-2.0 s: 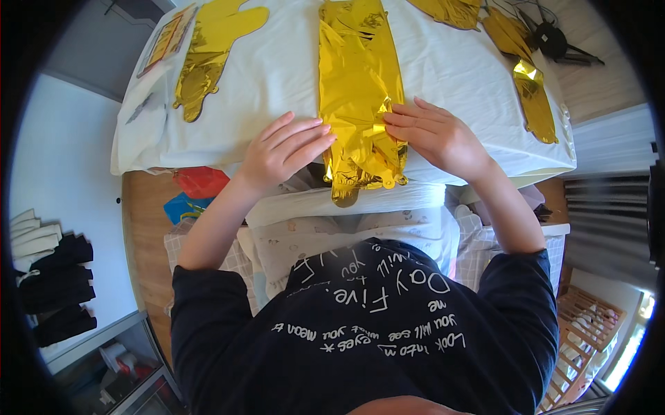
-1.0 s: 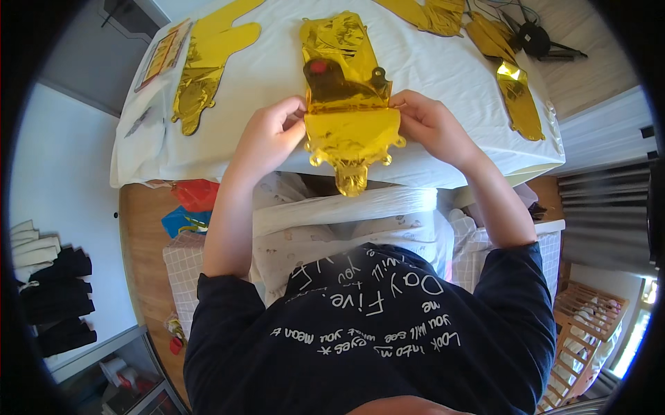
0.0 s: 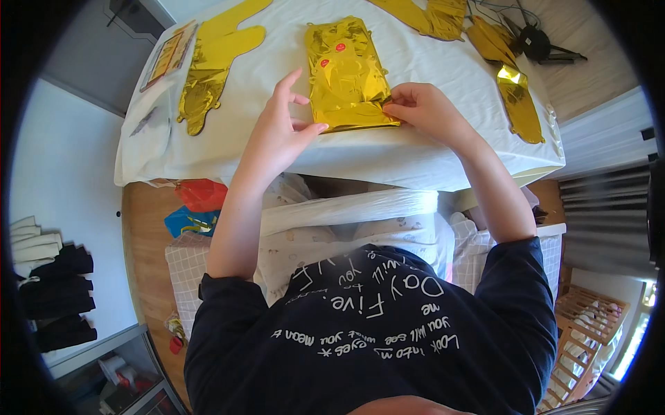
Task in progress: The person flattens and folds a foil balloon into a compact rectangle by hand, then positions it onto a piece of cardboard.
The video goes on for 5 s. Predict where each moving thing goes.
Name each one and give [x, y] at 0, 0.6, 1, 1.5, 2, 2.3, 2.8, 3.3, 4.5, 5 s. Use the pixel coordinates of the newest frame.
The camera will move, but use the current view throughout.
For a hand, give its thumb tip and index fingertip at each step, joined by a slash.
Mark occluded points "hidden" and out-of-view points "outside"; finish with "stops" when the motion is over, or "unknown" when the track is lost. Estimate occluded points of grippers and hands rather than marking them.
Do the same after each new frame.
left hand: [324, 126]/[299, 73] [297, 107]/[290, 85] [308, 118]/[313, 83] [311, 126]/[310, 79] [322, 114]/[311, 60] [323, 123]/[324, 83] [319, 123]/[325, 83] [322, 125]/[323, 83] [322, 117]/[327, 69] [326, 141]/[316, 59]
right hand: [386, 108]/[388, 110] [384, 106]/[383, 107] [386, 109]/[388, 109] [387, 106]/[385, 97] [384, 107]/[383, 88] [399, 114]/[401, 81] [399, 149]/[390, 132] [377, 143]/[366, 127] [395, 133]/[408, 118] [388, 122]/[393, 117]

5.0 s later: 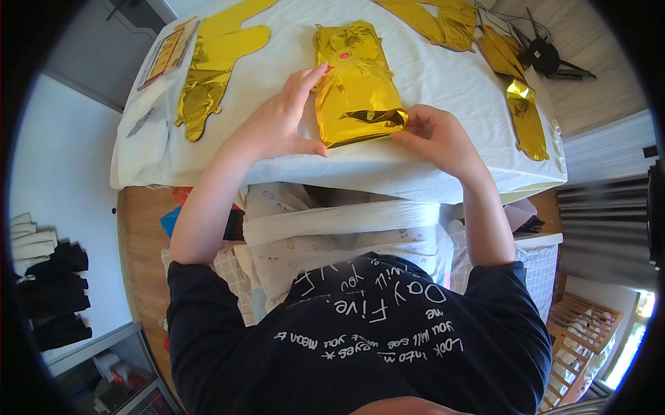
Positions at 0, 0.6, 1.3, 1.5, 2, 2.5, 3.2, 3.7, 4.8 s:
left hand: [331, 153]/[325, 66] [319, 92]/[308, 63] [331, 152]/[318, 141] [332, 149]/[318, 142] [327, 141]/[317, 140] [323, 138]/[314, 131] [375, 188]/[375, 127] [375, 190]/[376, 128] [302, 100]/[297, 70]
right hand: [397, 136]/[401, 130] [401, 122]/[403, 123] [398, 123]/[400, 123] [398, 123]/[399, 121] [396, 118]/[398, 113] [399, 115]/[398, 111] [405, 119]/[406, 108] [415, 133]/[413, 119] [389, 111]/[396, 90]

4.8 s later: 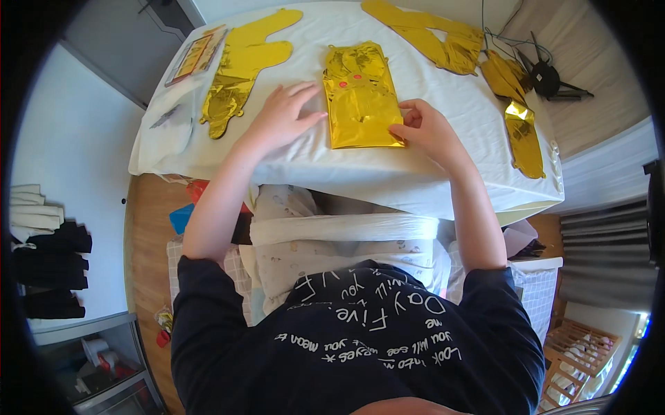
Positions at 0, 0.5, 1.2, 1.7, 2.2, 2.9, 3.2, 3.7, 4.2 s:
gold foil balloon: [362, 99] [367, 97] [373, 95] stops
left hand: [318, 112]/[315, 84] [331, 116]/[334, 85] [336, 111]/[347, 82] [332, 104]/[342, 81] [339, 96]/[344, 83] [338, 106]/[348, 68] [337, 98]/[344, 63] [347, 92]/[355, 60] [335, 145]/[344, 133]
right hand: [394, 127]/[402, 108] [399, 132]/[401, 106] [400, 129]/[406, 95] [398, 134]/[383, 124] [373, 140]/[352, 123] unknown

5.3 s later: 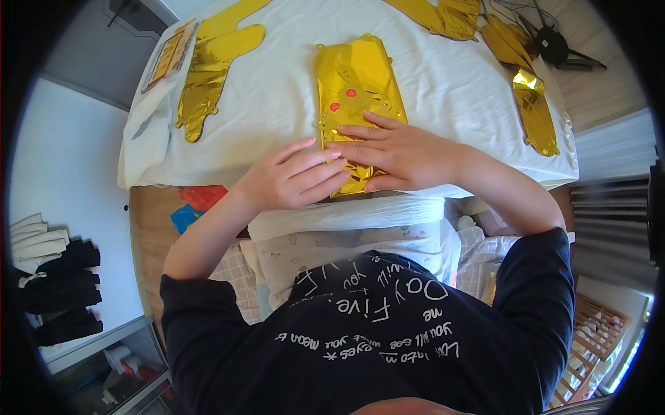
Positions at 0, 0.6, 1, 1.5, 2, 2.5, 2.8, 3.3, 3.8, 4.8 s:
gold foil balloon: [359, 109] [358, 128] [358, 129] [359, 131] [359, 131] [360, 132] [360, 134] [362, 109] [362, 101] [360, 97]
left hand: [328, 182]/[340, 176] [322, 183]/[328, 180] [310, 173]/[317, 154] [316, 162]/[321, 127] [317, 163]/[325, 143] [313, 163]/[326, 151] [314, 160]/[326, 148] [316, 145]/[314, 140] [316, 128]/[309, 114] [325, 121]/[304, 94]
right hand: [366, 193]/[330, 151] [426, 172]/[394, 155] [407, 170]/[394, 157] [407, 170]/[394, 159] [408, 171]/[395, 160] [410, 172]/[395, 160] [409, 170]/[395, 159] [405, 131]/[403, 128] [399, 110]/[395, 110] [392, 102]/[394, 106]

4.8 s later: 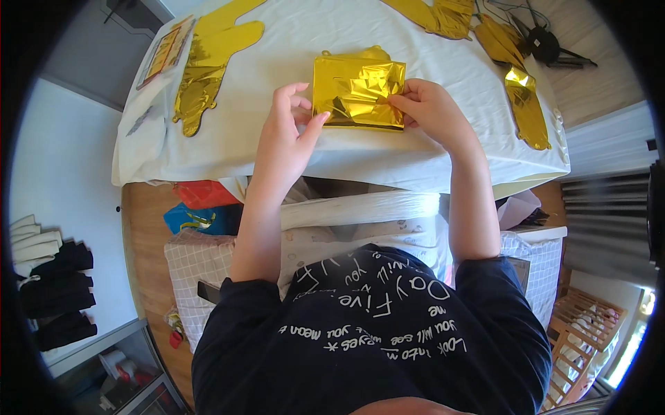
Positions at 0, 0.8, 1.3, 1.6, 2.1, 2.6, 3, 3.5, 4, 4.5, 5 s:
left hand: [324, 114]/[304, 88] [323, 111]/[312, 85] [370, 118]/[388, 87] [369, 119]/[385, 90] [365, 124]/[385, 91] [343, 108]/[363, 73] [332, 126]/[348, 84] [344, 114]/[347, 76] [377, 105]/[371, 72] [377, 119]/[375, 72] [377, 125]/[382, 79]
right hand: [389, 97]/[390, 101] [392, 97]/[398, 106] [391, 96]/[398, 97] [403, 111]/[408, 95] [390, 161]/[384, 136] [375, 145]/[373, 131] [372, 146]/[369, 132] [376, 128]/[373, 117] [401, 128]/[396, 113] [413, 121]/[403, 102] [406, 110]/[401, 101]

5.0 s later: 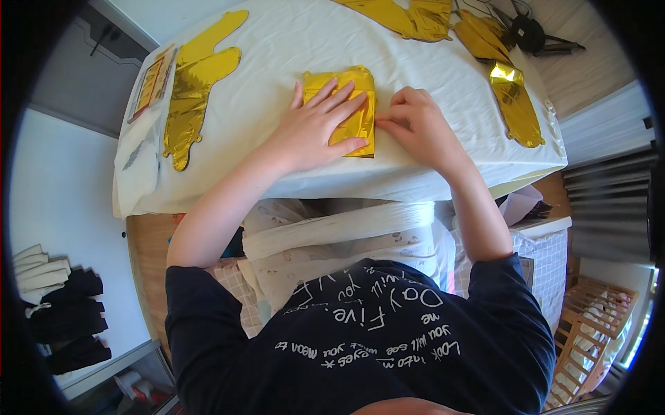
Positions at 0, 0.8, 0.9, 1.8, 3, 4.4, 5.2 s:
gold foil balloon: [340, 112] [340, 112] [340, 113] [340, 114] [349, 123] [348, 125] [351, 142]
left hand: [360, 143]/[361, 95] [364, 154]/[366, 96] [364, 154]/[366, 96] [367, 158]/[363, 98] [365, 174]/[373, 109] [331, 186]/[360, 132] [322, 177]/[345, 158]
right hand: [388, 124]/[382, 116] [385, 110]/[387, 104] [386, 111]/[387, 103] [400, 108]/[385, 98] [380, 174]/[365, 151] [389, 170]/[371, 151] [394, 178]/[382, 169]

